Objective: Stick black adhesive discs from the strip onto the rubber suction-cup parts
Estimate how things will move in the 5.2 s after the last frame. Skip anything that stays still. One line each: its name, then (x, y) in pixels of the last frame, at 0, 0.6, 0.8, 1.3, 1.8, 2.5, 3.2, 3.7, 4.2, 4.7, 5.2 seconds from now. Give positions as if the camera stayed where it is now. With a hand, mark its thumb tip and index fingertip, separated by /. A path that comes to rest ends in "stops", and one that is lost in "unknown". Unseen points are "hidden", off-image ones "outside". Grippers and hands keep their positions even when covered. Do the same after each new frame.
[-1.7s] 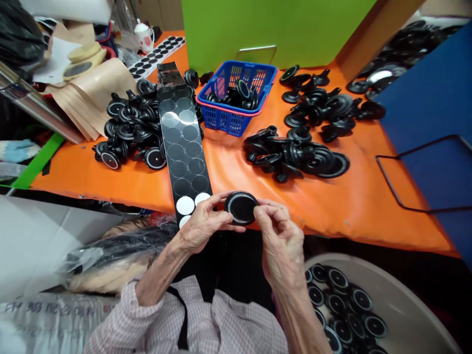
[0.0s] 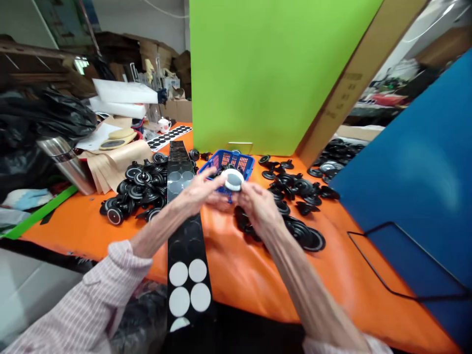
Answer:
long strip of black adhesive discs: (184, 231) (180, 217) (182, 215) (185, 217) (189, 214) stops
black adhesive disc: (233, 180) (231, 171) stops
black rubber suction cup: (233, 180) (231, 171) stops
black adhesive disc: hidden (177, 250) (181, 248) (194, 261) (257, 271) (257, 278) (259, 287) (237, 279) (234, 278) (232, 279) (229, 278)
black rubber suction cup: hidden hidden hidden hidden (242, 222) (233, 245) (232, 264) (234, 276) (234, 276) (233, 277) (230, 279)
left hand: (227, 180)/(222, 175) (180, 256)/(177, 258) (180, 257)/(181, 258) (199, 252)/(192, 255) (248, 214)/(244, 218) (242, 246)/(236, 239) (237, 264)/(232, 255) (238, 293)/(238, 266) (237, 294)/(238, 267) (232, 290)/(237, 267) (231, 278)/(233, 268)
right hand: (242, 177)/(243, 189) (181, 262)/(180, 249) (182, 258)/(181, 248) (203, 271)/(200, 256) (264, 278)/(263, 287) (266, 284)/(263, 284) (273, 285)/(271, 292) (251, 282)/(246, 289) (247, 281)/(243, 287) (245, 280)/(242, 287) (242, 281)/(241, 289)

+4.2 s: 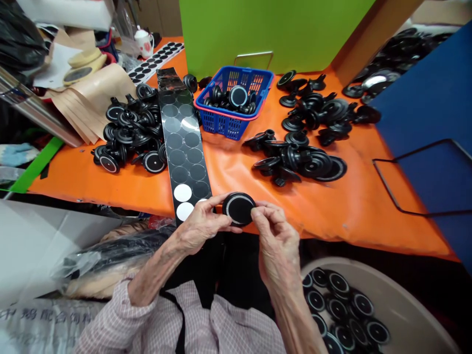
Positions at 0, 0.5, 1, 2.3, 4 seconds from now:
black rubber suction cup: (239, 208) (238, 209) (236, 211) (219, 94) (219, 94)
black adhesive disc: hidden hidden hidden (198, 187) (278, 208)
left hand: (244, 220)/(245, 198) (238, 218)/(244, 199) (237, 208)/(239, 200) (186, 196)/(177, 192) (260, 161)/(254, 160)
right hand: (255, 209)/(249, 215) (253, 209)/(248, 215) (249, 210)/(247, 217) (205, 199)/(203, 191) (289, 213)/(283, 216)

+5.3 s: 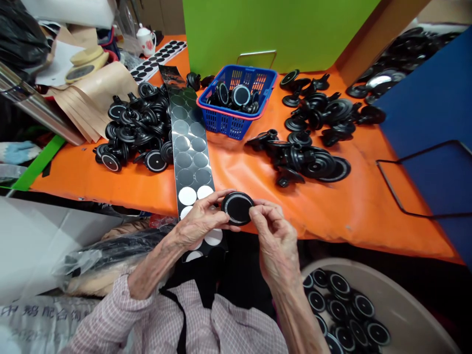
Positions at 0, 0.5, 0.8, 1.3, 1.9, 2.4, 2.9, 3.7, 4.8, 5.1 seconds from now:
long strip of black adhesive discs: (191, 155) (191, 155) (191, 155) (191, 155) (190, 162) (193, 157) (192, 167) (192, 161) stops
black adhesive disc: (239, 207) (236, 209) (232, 208) (230, 211) (242, 95) stops
black rubber suction cup: (237, 207) (236, 209) (232, 208) (230, 211) (242, 95) stops
black adhesive disc: hidden hidden hidden hidden (201, 177) (209, 174) (236, 179) (305, 211) (240, 208) (240, 208)
black rubber suction cup: hidden hidden hidden hidden hidden hidden (285, 175) hidden (238, 208) (239, 208)
left hand: (238, 217)/(239, 193) (236, 209)/(235, 195) (234, 208)/(233, 195) (231, 202)/(231, 192) (184, 176)/(168, 168) (203, 183)/(204, 188) (188, 186)/(177, 184) unknown
right hand: (252, 207)/(248, 215) (249, 208)/(246, 215) (247, 209)/(245, 215) (241, 206)/(240, 207) (228, 145)/(227, 149) (210, 182)/(210, 169) (242, 181)/(232, 188) (325, 214)/(314, 216) (253, 207)/(249, 217) (252, 208)/(248, 215)

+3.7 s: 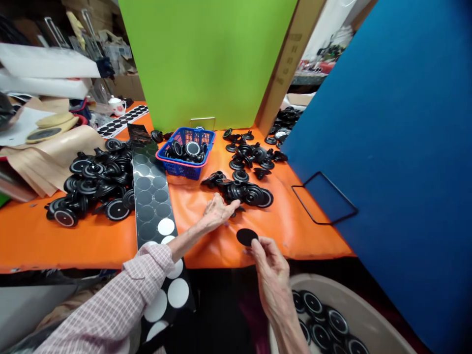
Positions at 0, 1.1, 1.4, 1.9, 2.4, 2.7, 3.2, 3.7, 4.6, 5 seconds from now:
long strip of black adhesive discs: (153, 211) (153, 211) (153, 211) (153, 211) (153, 211) (153, 211) (153, 211) (154, 212) (156, 207) (168, 202)
black adhesive disc: (247, 237) (198, 244) (199, 243) (200, 242) (196, 244) (196, 242) (184, 152) (193, 147) stops
black rubber suction cup: hidden (196, 244) (197, 244) (198, 243) (196, 245) (196, 242) (184, 153) (193, 148) stops
black adhesive disc: hidden hidden hidden hidden hidden hidden hidden (147, 233) (162, 238) (204, 221)
right hand: (253, 238)/(251, 241) (201, 243)/(202, 252) (200, 243)/(201, 250) (202, 242)/(203, 250) (199, 245)/(198, 251) (195, 241)/(200, 241) (179, 149)/(188, 157) (169, 211)/(167, 209) (170, 244)/(162, 237) (216, 219)/(214, 228)

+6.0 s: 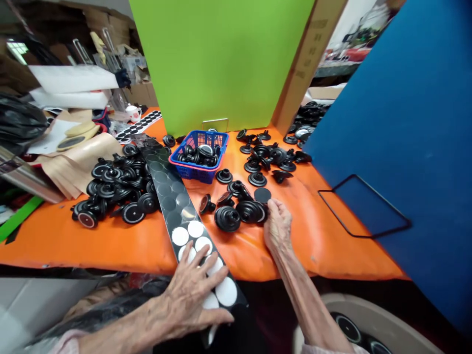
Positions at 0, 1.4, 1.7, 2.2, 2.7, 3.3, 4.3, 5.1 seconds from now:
long strip of black adhesive discs: (180, 214) (163, 208) (163, 208) (163, 208) (163, 208) (163, 208) (162, 213) (169, 222)
black adhesive disc: (263, 196) (202, 270) (197, 269) (196, 267) (194, 267) (193, 247) hidden hidden
black rubber suction cup: (206, 205) (189, 266) (191, 269) (192, 268) (191, 268) (191, 247) hidden hidden
black adhesive disc: hidden hidden hidden hidden hidden hidden (148, 217) (180, 248)
left hand: (229, 313)/(225, 266) (191, 277)/(194, 247) (193, 282)/(196, 251) (194, 281)/(198, 252) (190, 270)/(195, 253) (191, 239)/(198, 231) (152, 222)/(157, 223) (158, 237)/(156, 241)
right hand: (270, 199)/(268, 201) (209, 267)/(212, 272) (206, 266)/(206, 274) (205, 266)/(205, 273) (205, 266)/(206, 272) (198, 241)/(205, 251) (175, 254)/(169, 245) (181, 248)/(172, 240)

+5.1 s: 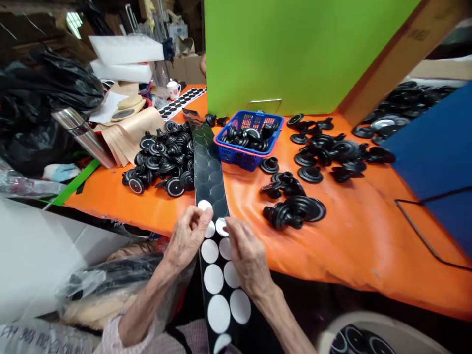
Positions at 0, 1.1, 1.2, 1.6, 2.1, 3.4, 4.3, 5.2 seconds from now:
black adhesive disc: (226, 228) (302, 197) (308, 198) (307, 212) (266, 190) (260, 251) (243, 248) (238, 247)
black rubber suction cup: (277, 216) (277, 216) (279, 214) (269, 217) (249, 221) (240, 238) (240, 245) (237, 246)
black rubber suction cup: (289, 219) (292, 218) (293, 219) (284, 223) (264, 226) (263, 214) stops
left hand: (208, 213)/(202, 217) (282, 211)/(281, 204) (293, 208)/(288, 204) (287, 215)/(281, 209) (252, 213)/(251, 213) (244, 245)/(243, 226) (241, 258)/(243, 231) (238, 247)/(238, 233)
right hand: (229, 228)/(219, 219) (280, 227)/(304, 206) (281, 225)/(307, 205) (274, 231)/(311, 211) (247, 232)/(269, 203) (271, 252)/(271, 255) (258, 247)/(254, 254) (251, 247)/(249, 253)

